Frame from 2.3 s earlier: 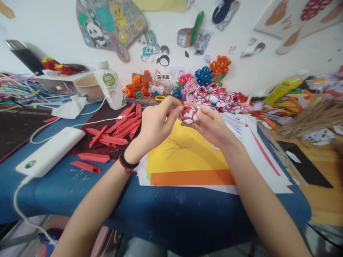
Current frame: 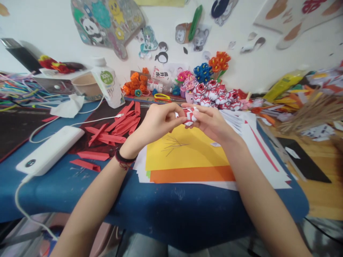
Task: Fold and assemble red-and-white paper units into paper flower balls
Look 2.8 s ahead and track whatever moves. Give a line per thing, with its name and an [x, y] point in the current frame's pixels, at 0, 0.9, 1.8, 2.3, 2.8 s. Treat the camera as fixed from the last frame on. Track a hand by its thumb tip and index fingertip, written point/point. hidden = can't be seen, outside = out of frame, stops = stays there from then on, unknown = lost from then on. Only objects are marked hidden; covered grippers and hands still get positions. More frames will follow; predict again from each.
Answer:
left hand: [187, 119]/[183, 120] [189, 121]/[182, 125] [189, 107]/[180, 112] [189, 115]/[185, 118] [183, 120]/[182, 120]
right hand: [192, 113]/[183, 106] [192, 115]/[181, 109] [195, 112]/[184, 104] [190, 117]/[187, 103] [186, 123]/[183, 105]

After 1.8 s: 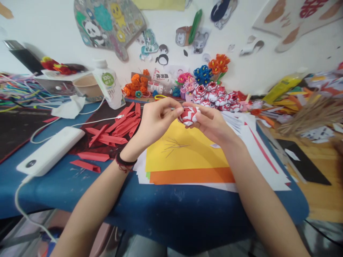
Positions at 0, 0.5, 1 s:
left hand: [188, 109]/[180, 114] [189, 116]/[185, 120] [182, 121]/[182, 121]
right hand: [194, 114]/[184, 106] [190, 119]/[186, 105] [185, 125]/[183, 107]

